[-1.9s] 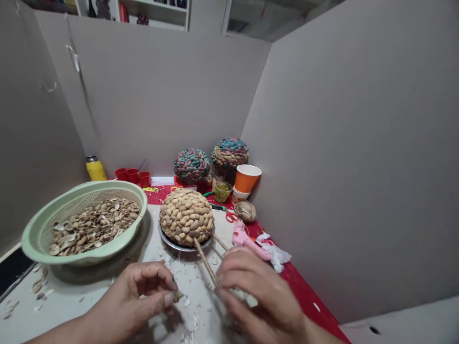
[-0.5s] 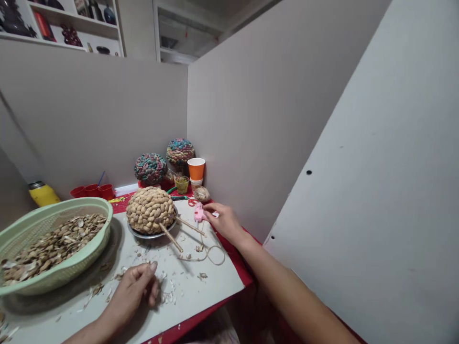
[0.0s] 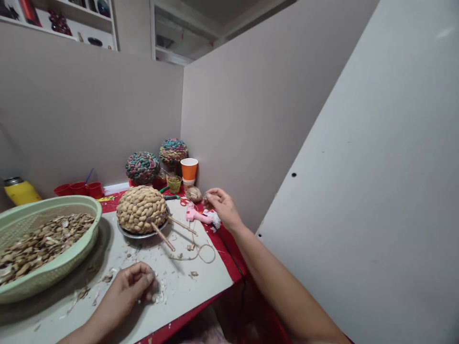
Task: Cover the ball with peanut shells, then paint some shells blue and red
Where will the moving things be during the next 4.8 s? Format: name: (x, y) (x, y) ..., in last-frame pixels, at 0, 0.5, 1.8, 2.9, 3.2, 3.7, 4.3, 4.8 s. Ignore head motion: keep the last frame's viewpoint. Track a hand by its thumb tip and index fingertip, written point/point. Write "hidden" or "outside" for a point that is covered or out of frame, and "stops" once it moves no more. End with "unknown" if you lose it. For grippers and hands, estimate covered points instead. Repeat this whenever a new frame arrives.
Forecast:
left hand: (159, 271)/(154, 283) (136, 252)/(142, 264) (112, 279)/(107, 246) (10, 272)/(15, 293) outside outside (92, 280)/(97, 250) (98, 286)/(108, 265)
right hand: (206, 194)/(207, 196) (204, 200)/(193, 211) (143, 290)/(135, 281) (132, 284)/(118, 291) (103, 283)/(93, 288) (101, 275)/(96, 280) (101, 261)/(96, 271) (164, 225)/(157, 214)

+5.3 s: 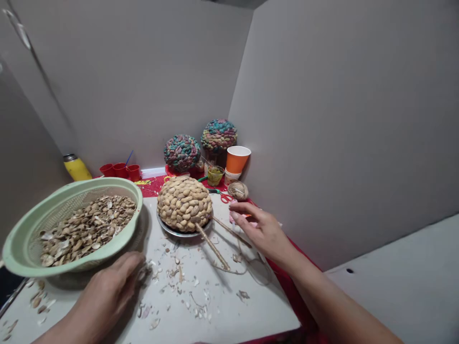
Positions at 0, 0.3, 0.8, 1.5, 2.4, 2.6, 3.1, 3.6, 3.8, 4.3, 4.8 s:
peanut shell ball with wooden sticks: (184, 204) (184, 204) (184, 204) (186, 205) (192, 183) (170, 176) (126, 142) (139, 121) (149, 123) (173, 146) (177, 152)
left hand: (144, 281)/(147, 261) (176, 252)/(185, 260) (204, 225)/(223, 243) (227, 231)/(230, 227) (210, 228)/(207, 223) (203, 218)/(199, 215) (187, 191)/(186, 190) (199, 202)/(203, 192) (198, 212)/(205, 202) (196, 218)/(208, 212) (192, 212)/(202, 205)
right hand: (232, 212)/(228, 210) (227, 206)/(222, 216) (204, 175)/(199, 173) (189, 180)/(184, 169) (267, 195)/(257, 133) (277, 183)/(270, 136) (234, 192)/(222, 185) (229, 201)/(215, 194) (230, 205)/(216, 198) (220, 214)/(204, 205) (212, 241)/(210, 242)

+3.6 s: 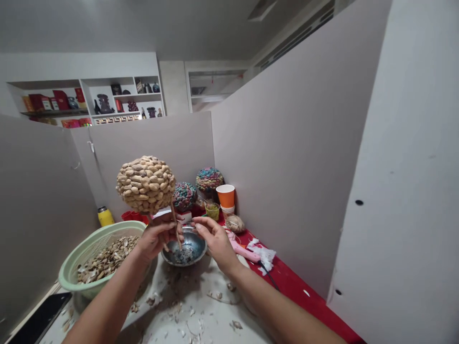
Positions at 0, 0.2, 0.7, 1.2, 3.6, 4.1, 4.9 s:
peanut shell ball with wooden sticks: (146, 184) (150, 185) (164, 194) (170, 197) (135, 188) (151, 191) (178, 216)
metal bowl: (184, 247) (184, 247) (184, 247) (184, 247) (184, 247) (184, 247) (188, 257)
left hand: (177, 224)/(181, 219) (173, 229)/(180, 224) (176, 235)/(184, 232) (178, 234)/(185, 230) (168, 220)/(170, 221) (173, 221)/(174, 225) (163, 240)/(160, 248)
right hand: (194, 223)/(193, 221) (196, 225)/(194, 224) (194, 234)/(189, 231) (189, 253)/(193, 258) unknown

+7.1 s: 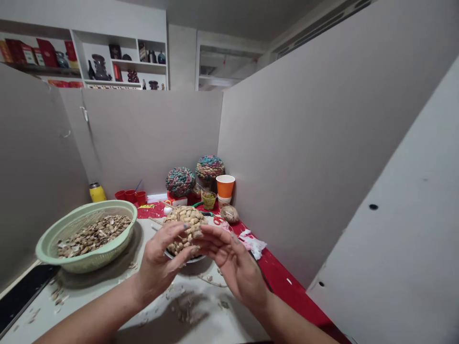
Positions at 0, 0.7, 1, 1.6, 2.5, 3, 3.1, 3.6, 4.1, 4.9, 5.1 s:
left hand: (187, 244)/(188, 230) (225, 264)/(217, 258) (231, 269)/(229, 275) (218, 273)/(214, 298) (216, 259)/(228, 271) (212, 258)/(230, 270) (215, 259)/(234, 269) (224, 270)/(245, 276) (236, 282)/(227, 299) (234, 291)/(225, 320) (235, 297)/(232, 315)
right hand: (231, 232)/(205, 228) (281, 286)/(233, 267) (294, 319)/(239, 273) unknown

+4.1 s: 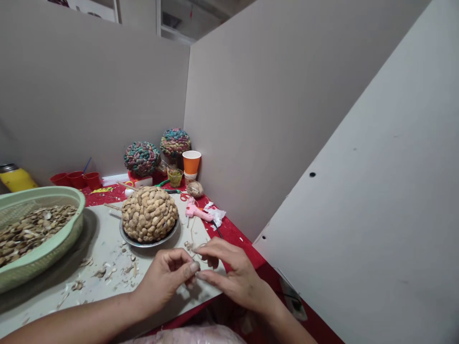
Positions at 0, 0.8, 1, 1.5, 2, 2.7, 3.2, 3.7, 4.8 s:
peanut shell ball with wooden sticks: (149, 214) (149, 214) (149, 214) (149, 214) (149, 214) (149, 214) (149, 214) (149, 214) (136, 220)
metal bowl: (149, 241) (149, 241) (149, 241) (149, 241) (149, 241) (149, 241) (149, 241) (149, 241) (134, 245)
left hand: (201, 263)/(193, 279) (200, 273)/(191, 300) (201, 275)/(198, 292) (195, 251)/(190, 267) (194, 247)/(193, 263) (196, 251)/(202, 255) (197, 249)/(203, 257) (192, 248)/(184, 261) (118, 241)/(110, 252)
right hand: (200, 269)/(195, 258) (243, 237)/(240, 257) (234, 249)/(249, 276) (209, 260)/(211, 277) (200, 260)/(196, 258) (205, 257)/(203, 263) (201, 266)/(193, 267) (218, 249)/(215, 251) (196, 214)/(196, 212)

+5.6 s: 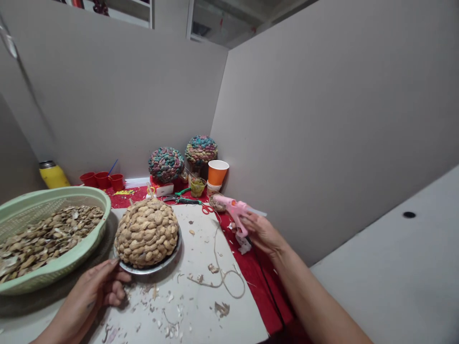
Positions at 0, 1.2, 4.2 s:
pink hot glue gun: (234, 209) (215, 228) (219, 235)
left hand: (125, 263)/(128, 276) (139, 270)/(134, 265) (151, 298)/(149, 305)
right hand: (236, 218)/(233, 215) (219, 234)/(214, 226) (227, 239)/(224, 235)

